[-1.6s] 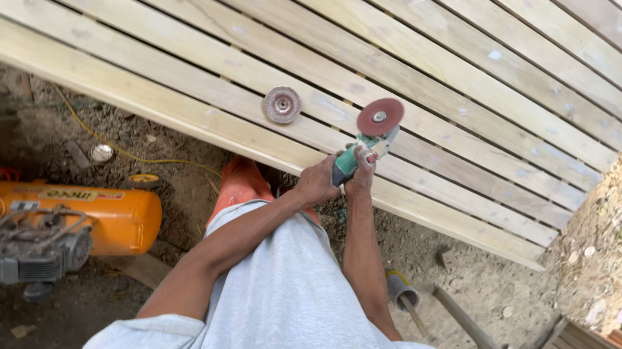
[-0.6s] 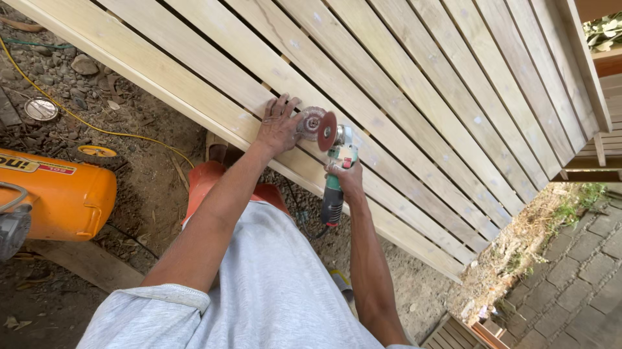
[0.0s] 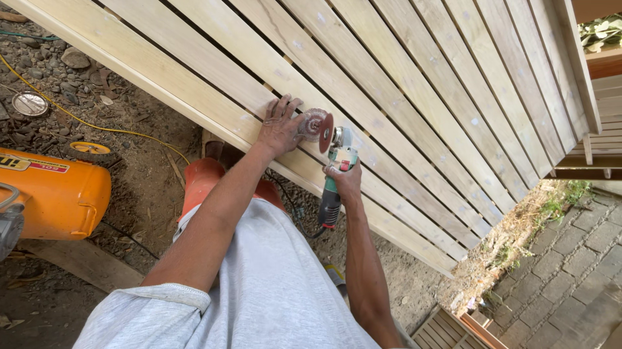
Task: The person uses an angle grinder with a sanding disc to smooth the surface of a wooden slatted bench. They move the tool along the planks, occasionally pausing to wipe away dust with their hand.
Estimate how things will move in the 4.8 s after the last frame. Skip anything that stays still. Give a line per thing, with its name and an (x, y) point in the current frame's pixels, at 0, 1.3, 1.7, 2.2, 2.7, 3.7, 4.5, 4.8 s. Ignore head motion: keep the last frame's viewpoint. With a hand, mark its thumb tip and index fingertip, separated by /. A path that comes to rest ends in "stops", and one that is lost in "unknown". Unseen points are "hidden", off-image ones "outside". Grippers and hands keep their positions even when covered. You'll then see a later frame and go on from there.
left hand: (303, 140)/(305, 115) (304, 141)/(309, 118) (303, 141)/(312, 117) (306, 141)/(307, 119) (305, 141)/(309, 120) (307, 140)/(313, 117) (312, 143)/(315, 114) (307, 136)/(319, 116)
right hand: (325, 169)/(340, 156) (325, 171)/(353, 152) (325, 167)/(352, 150) (325, 174)/(354, 154) (326, 174)/(354, 153) (326, 167)/(356, 148) (335, 172)/(353, 159) (330, 170)/(350, 158)

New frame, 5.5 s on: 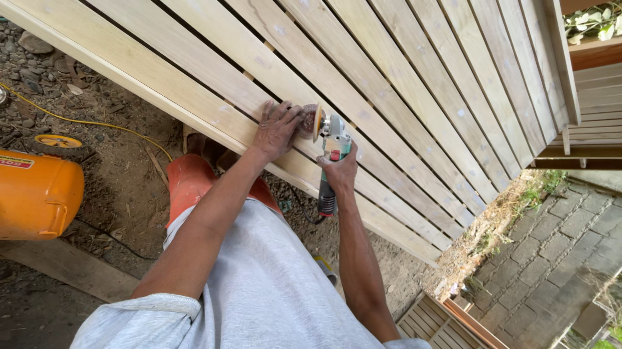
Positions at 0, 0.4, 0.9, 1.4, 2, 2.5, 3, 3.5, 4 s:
left hand: (294, 131)/(301, 113) (296, 130)/(303, 112) (299, 133)/(301, 112) (293, 129)/(302, 110) (296, 132)/(293, 104) (297, 131)/(289, 99) stops
right hand: (317, 157)/(347, 137) (317, 157)/(347, 138) (319, 157)/(348, 139) (316, 161)/(337, 148) (312, 158)/(342, 136) stops

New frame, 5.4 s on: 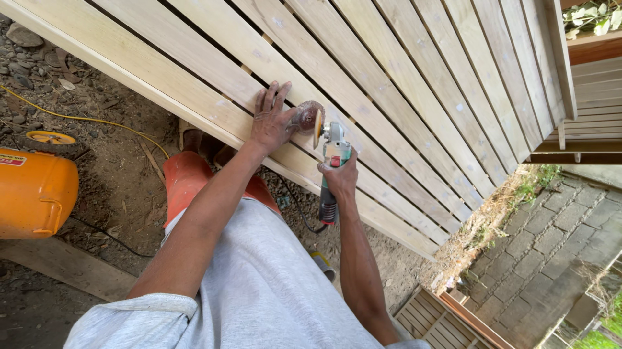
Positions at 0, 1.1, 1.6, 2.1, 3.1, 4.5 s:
green angle grinder with red sanding disc: (333, 159) (332, 156) (330, 157) (331, 161) (332, 156) (329, 142)
right hand: (320, 164)/(347, 147) (318, 160)/(332, 147) (317, 164)/(326, 153) (318, 168)/(324, 157) (320, 163)/(328, 152) (314, 146)/(332, 131)

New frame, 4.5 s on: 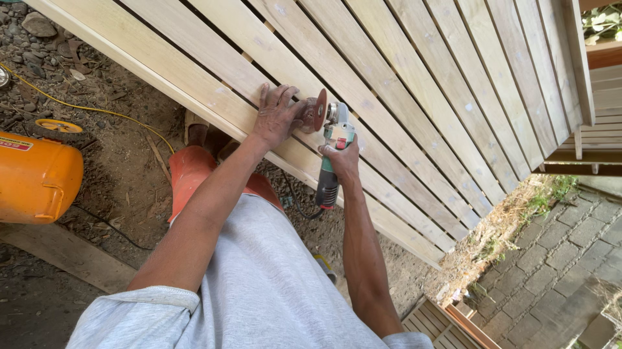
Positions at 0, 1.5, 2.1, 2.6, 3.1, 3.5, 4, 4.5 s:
green angle grinder with red sanding disc: (335, 143) (334, 145) (341, 152) (327, 146) (325, 147) (326, 147) (322, 146) (339, 157)
left hand: (298, 123)/(305, 101) (299, 122)/(303, 101) (296, 122)/(306, 101) (301, 127)/(294, 92) (301, 128)/(288, 83) (299, 128)/(289, 84) (300, 126)/(288, 83) (296, 123)/(301, 110)
right hand: (320, 148)/(338, 132) (319, 150)/(349, 134) (324, 155)/(348, 144) (312, 152)/(340, 136) (312, 154)/(341, 137) (312, 153)/(343, 135) (309, 153)/(340, 132) (324, 156)/(350, 146)

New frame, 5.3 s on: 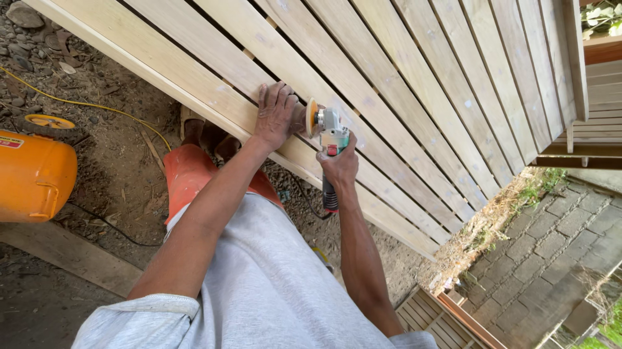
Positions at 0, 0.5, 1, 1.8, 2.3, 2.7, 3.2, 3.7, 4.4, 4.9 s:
green angle grinder with red sanding disc: (331, 146) (333, 146) (336, 148) (341, 158) (340, 172) (358, 178) (367, 181) (362, 159) (358, 121) (349, 118)
small worn abrasive disc: (300, 119) (301, 120) (305, 121) (309, 120) (310, 118) (307, 100) stops
left hand: (300, 125)/(295, 96) (299, 127)/(292, 93) (298, 127)/(291, 93) (298, 125)/(290, 93) (297, 125)/(290, 94) (299, 125)/(291, 93) (296, 123)/(288, 91) (344, 183)/(329, 163) (335, 161)/(319, 135) outside
right hand: (319, 154)/(349, 132) (321, 155)/(349, 133) (323, 156)/(352, 135) (327, 165)/(350, 149) (354, 161)/(338, 162) (383, 176)/(350, 169) (383, 183)/(355, 166) (356, 158)/(345, 140) (335, 119)/(343, 115) (328, 113)/(346, 117)

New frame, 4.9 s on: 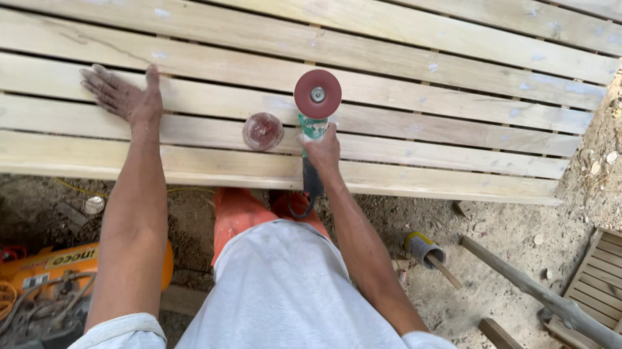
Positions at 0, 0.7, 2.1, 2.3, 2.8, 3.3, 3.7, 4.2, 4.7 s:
green angle grinder with red sanding disc: (314, 131) (335, 129) stops
left hand: (157, 73)/(91, 72) (125, 15)/(66, 21) (133, 16)/(72, 3) (136, 15)/(76, 2) (135, 10)/(76, 7) (124, 18)/(92, 23) (117, 20)/(113, 35) (138, 26)/(133, 13) (143, 3)/(99, 12)
right hand: (299, 135)/(324, 126) (386, 124)/(410, 114) (394, 120)/(414, 112) (395, 120)/(415, 114) (398, 122)/(419, 116) (394, 121)/(415, 115) (393, 124)/(414, 117) (391, 128)/(414, 120) (399, 123)/(423, 114)

